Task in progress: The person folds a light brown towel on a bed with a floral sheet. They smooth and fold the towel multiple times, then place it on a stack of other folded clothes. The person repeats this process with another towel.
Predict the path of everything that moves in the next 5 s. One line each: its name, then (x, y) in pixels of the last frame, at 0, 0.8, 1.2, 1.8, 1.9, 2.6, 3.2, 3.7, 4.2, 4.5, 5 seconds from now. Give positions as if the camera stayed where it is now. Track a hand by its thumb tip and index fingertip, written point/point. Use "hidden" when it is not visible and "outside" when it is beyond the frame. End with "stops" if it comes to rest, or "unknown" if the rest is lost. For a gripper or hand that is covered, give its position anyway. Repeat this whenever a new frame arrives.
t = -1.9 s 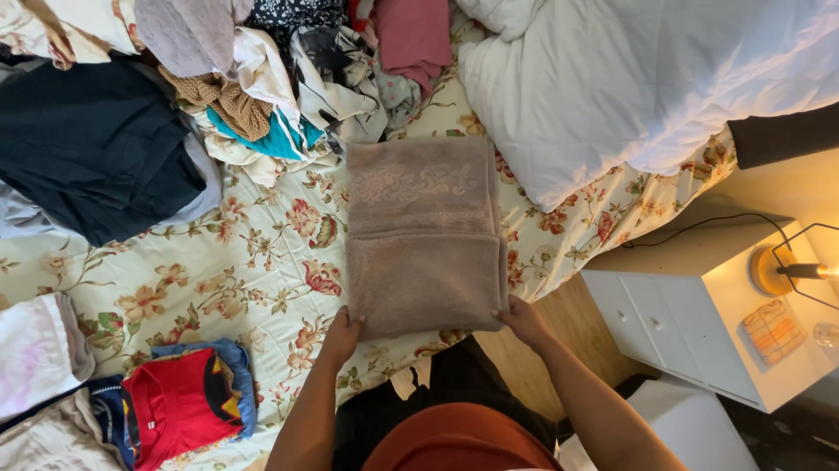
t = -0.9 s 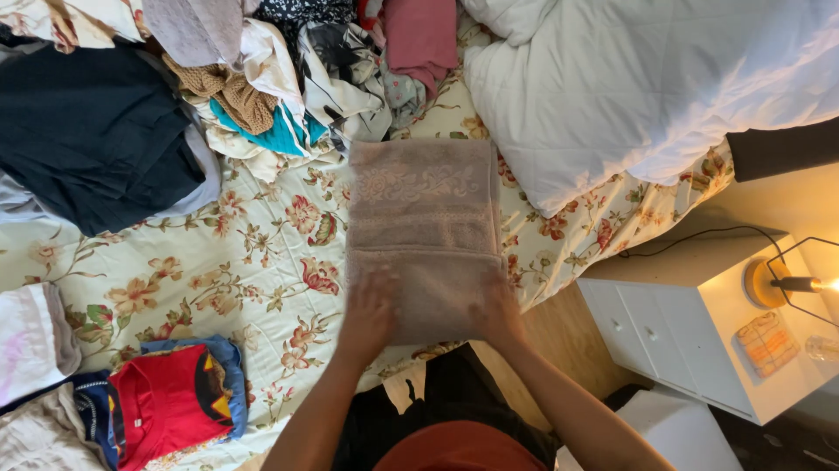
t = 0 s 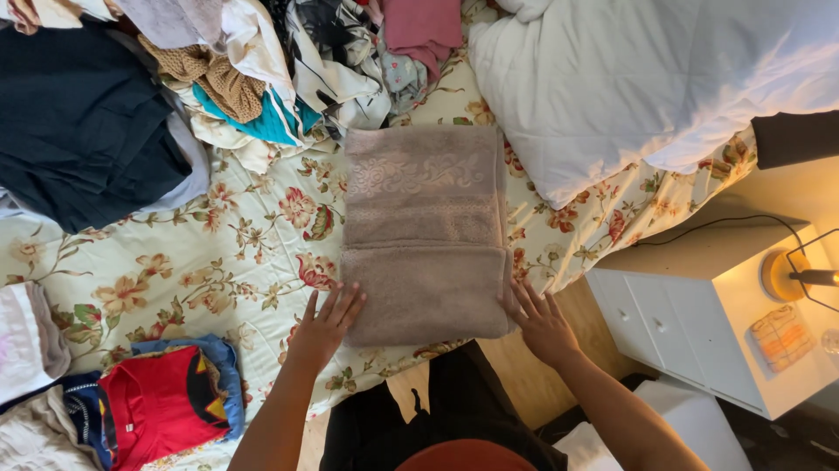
light brown towel: (425, 235) (444, 272) (439, 253) (443, 247) (444, 248) (444, 254) (448, 273) (418, 306) (281, 274) (217, 282) (255, 257)
left hand: (336, 324)/(365, 295) (362, 321)/(363, 304) (393, 298)/(360, 277) (382, 295)/(365, 290) (380, 291)/(364, 289) (370, 275)/(354, 280) (387, 313)/(370, 311) (340, 330)/(329, 295) (152, 350)/(140, 313) (62, 364)/(47, 331) (70, 327)/(17, 320)
right hand: (530, 328)/(503, 297) (542, 314)/(528, 303) (501, 281)/(523, 257) (509, 286)/(526, 275) (511, 280)/(525, 271) (512, 253)/(529, 244) (497, 260)/(512, 250) (484, 306)/(483, 308) (346, 294)/(347, 274) (262, 290)/(272, 271) (269, 261)/(295, 249)

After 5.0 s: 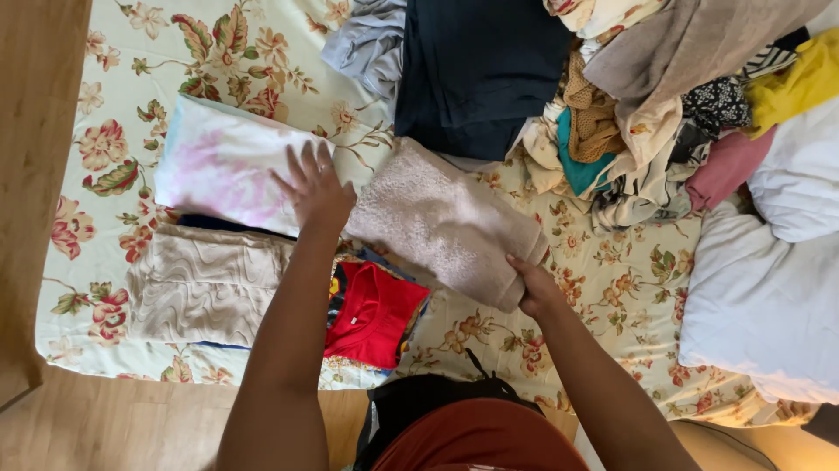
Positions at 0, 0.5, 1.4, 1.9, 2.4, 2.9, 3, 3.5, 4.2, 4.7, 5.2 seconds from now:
light brown towel: (443, 225) (452, 223) (307, 166) stops
light brown towel: (682, 52) (682, 52) (682, 52) (682, 52) (682, 52) (720, 62) (738, 56) (766, 190) (722, 320) (728, 357) (582, 373)
white and pink tie-dye cloth: (239, 165) (242, 157) (133, 98) (201, 127) (225, 141) stops
white shirt: hidden hidden hidden hidden hidden hidden hidden outside outside outside (674, 303)
left hand: (347, 183)/(321, 147) (296, 186)/(288, 147) (189, 146)/(172, 78) (312, 175)/(272, 127) (463, 272)/(469, 227) (466, 307)/(468, 265) (469, 304)/(471, 263) (507, 313)/(515, 272) (630, 353)/(642, 343) (651, 378)/(647, 350) (550, 371)/(545, 368)
right hand: (512, 255)/(512, 255) (523, 258)/(524, 247) (371, 198)/(371, 186) (528, 299)/(527, 290) (563, 276)/(559, 271) (629, 128)/(659, 94) (659, 118)/(668, 100) (704, 273)/(697, 246) (654, 415)/(650, 401) (683, 408)/(722, 362) (586, 366)/(593, 322)

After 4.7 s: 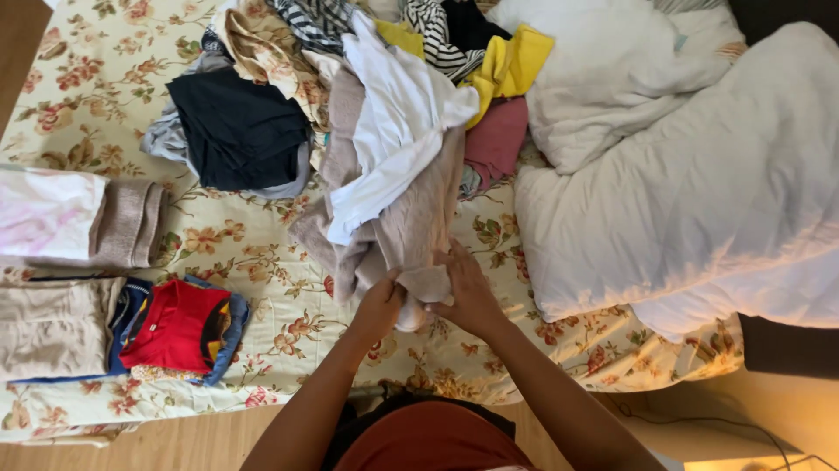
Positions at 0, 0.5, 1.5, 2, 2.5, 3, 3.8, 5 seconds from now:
light brown towel: (400, 229) (369, 315) (371, 297) (343, 278) (350, 270) (364, 272) (387, 300) (372, 291)
white shirt: (396, 131) (408, 227) (439, 201) (420, 122) stops
left hand: (404, 291)/(408, 272) (364, 334)/(372, 338) (326, 294)/(322, 292) (327, 265)/(337, 250) (372, 304)/(366, 248) (336, 243)/(348, 242) (341, 335)/(317, 320) (397, 255)/(384, 248)
right hand: (422, 301)/(436, 247) (403, 322)/(401, 280) (461, 171)/(457, 149) (352, 328)/(344, 298) (389, 307)/(391, 270) (442, 269)/(454, 267) (473, 307)/(469, 287) (408, 260)/(413, 249)

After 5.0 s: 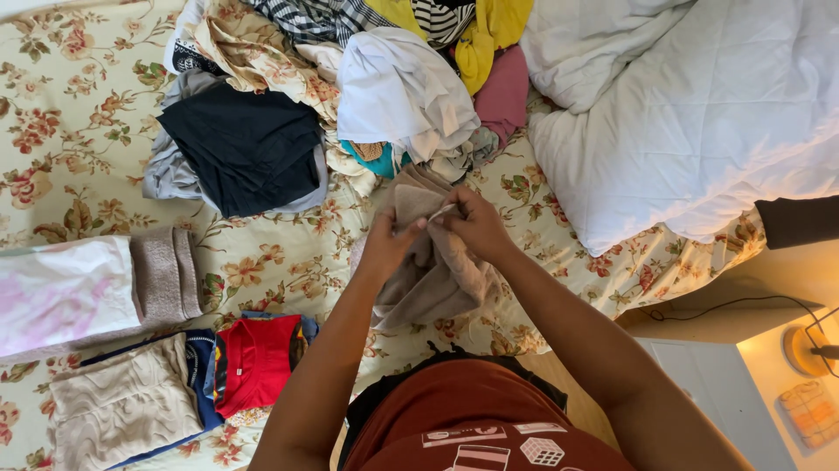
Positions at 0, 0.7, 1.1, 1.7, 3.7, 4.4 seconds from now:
light brown towel: (430, 259) (443, 249) (451, 234) (419, 231) (480, 229) (465, 223)
left hand: (432, 220)/(412, 218) (437, 197)/(439, 175) (403, 181)/(403, 158) (351, 176)/(348, 164) (328, 176)/(315, 178) (285, 156)/(281, 154)
right hand: (441, 223)/(442, 211) (463, 205)/(463, 196) (517, 168)/(509, 159) (498, 274)/(486, 262) (598, 314)/(610, 311) (579, 304)/(580, 299)

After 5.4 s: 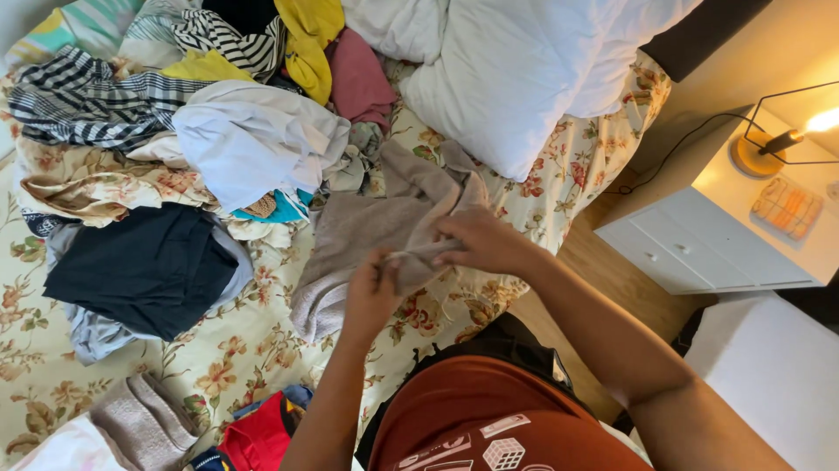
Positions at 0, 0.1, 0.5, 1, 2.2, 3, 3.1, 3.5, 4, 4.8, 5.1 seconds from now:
light brown towel: (387, 229) (388, 228) (383, 233) (378, 238) (380, 230) (345, 281) (338, 290) (340, 307) (340, 305) (329, 334) (324, 337)
left hand: (393, 263)/(400, 259) (375, 265)/(384, 262) (407, 274)/(409, 268) (410, 277)/(414, 272) (367, 270)/(368, 262) (213, 360)/(216, 364) (194, 385)/(200, 388) (221, 435)/(225, 438) (328, 320)/(316, 324) (182, 459)/(188, 458) outside
right hand: (440, 259)/(443, 240) (453, 255)/(461, 245) (430, 242)/(435, 231) (425, 205)/(431, 204) (388, 280)/(389, 266) (404, 295)/(416, 277) (406, 286)/(417, 270) (419, 263)/(419, 253) (363, 351)/(362, 332) (411, 310)/(417, 295) (418, 300)/(419, 285)

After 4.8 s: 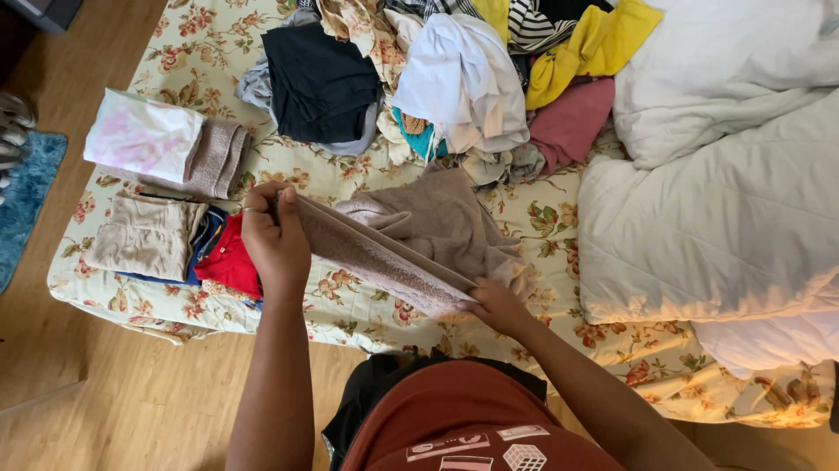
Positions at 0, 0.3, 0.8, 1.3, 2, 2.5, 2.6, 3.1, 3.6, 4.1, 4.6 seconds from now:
light brown towel: (413, 246) (408, 243) (402, 243) (401, 243) (397, 252) (394, 256) (394, 256) (403, 264) (394, 260) stops
left hand: (287, 189)/(289, 193) (274, 192)/(275, 196) (220, 200)/(223, 208) (223, 208)/(228, 216) (209, 232)/(215, 238) (208, 233)/(212, 239) (207, 232)/(211, 237) (210, 250)/(214, 255) (210, 269)/(213, 274) (215, 267)/(219, 272) (215, 265)/(218, 271)
right hand: (460, 305)/(473, 303) (470, 307)/(483, 300) (496, 273)/(505, 269) (500, 278)/(501, 277) (525, 295)/(523, 290) (528, 310)/(526, 305) (532, 315)/(531, 310) (545, 300)/(542, 294) (506, 259)/(505, 263) (517, 261)/(513, 261) (523, 267)/(518, 265)

